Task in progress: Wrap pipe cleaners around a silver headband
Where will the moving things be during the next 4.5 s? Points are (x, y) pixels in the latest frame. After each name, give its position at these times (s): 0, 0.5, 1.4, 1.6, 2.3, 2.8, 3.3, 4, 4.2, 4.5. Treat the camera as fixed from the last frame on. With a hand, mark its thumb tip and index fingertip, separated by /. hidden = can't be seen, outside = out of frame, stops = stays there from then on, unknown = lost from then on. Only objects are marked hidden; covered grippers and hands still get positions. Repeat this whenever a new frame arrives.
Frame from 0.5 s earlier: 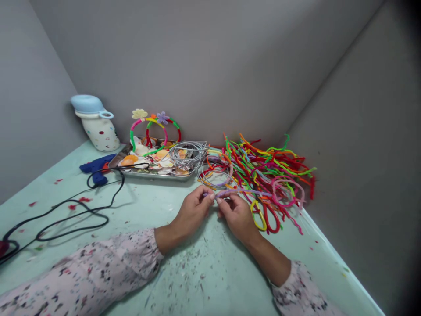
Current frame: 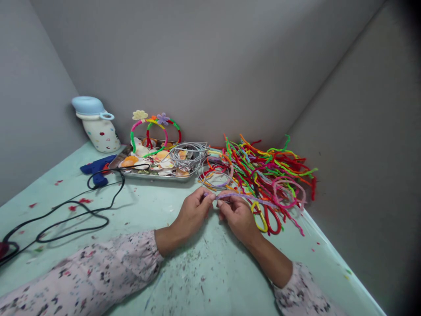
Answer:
purple pipe cleaner: (235, 194) (234, 204) (235, 192) (235, 190) (234, 196) (234, 204) (233, 212) (227, 218) (231, 214) (231, 215)

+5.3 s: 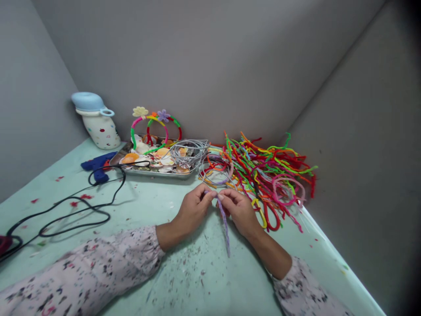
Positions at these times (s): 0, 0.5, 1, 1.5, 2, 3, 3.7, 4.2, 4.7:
purple pipe cleaner: (223, 214) (221, 215) (220, 215) (219, 215) (219, 214) (216, 214) stops

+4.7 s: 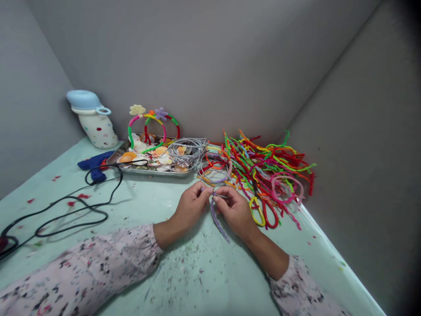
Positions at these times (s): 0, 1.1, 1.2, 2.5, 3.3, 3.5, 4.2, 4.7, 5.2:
purple pipe cleaner: (213, 211) (214, 209) (214, 209) (215, 195) (215, 197) (217, 205) (216, 196) (217, 191) (217, 186)
right hand: (215, 197)/(215, 195) (216, 198)/(215, 194) (216, 197)/(215, 194) (220, 197)/(215, 194) (221, 198)/(217, 192) (227, 194)/(224, 187) (224, 196)/(222, 193) stops

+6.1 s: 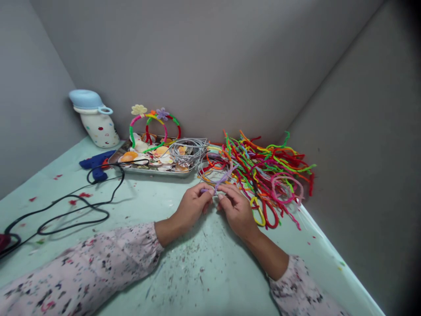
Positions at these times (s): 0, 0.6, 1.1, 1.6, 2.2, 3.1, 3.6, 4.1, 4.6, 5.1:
purple pipe cleaner: (222, 180) (224, 180) (226, 179) (226, 180) (227, 182) (230, 189) (231, 199) (229, 205) (229, 204) (224, 209)

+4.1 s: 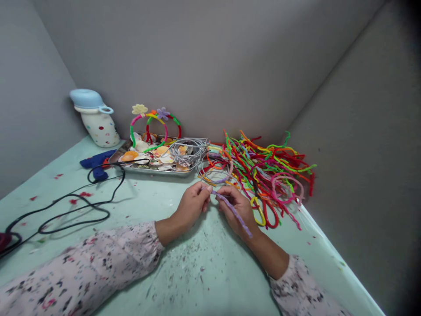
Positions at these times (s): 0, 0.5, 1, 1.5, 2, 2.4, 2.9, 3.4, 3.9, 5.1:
purple pipe cleaner: (229, 205) (230, 204) (225, 209) (223, 213) (227, 210) (224, 211) (222, 211) (221, 210) (219, 210) (216, 209)

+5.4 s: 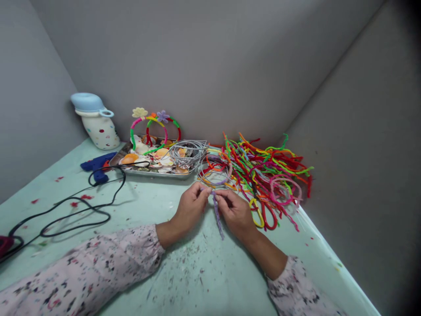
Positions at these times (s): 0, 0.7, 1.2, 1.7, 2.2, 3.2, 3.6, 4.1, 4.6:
purple pipe cleaner: (216, 210) (216, 209) (215, 209) (215, 208) (215, 208) (216, 208) (216, 207) (215, 197) (215, 194)

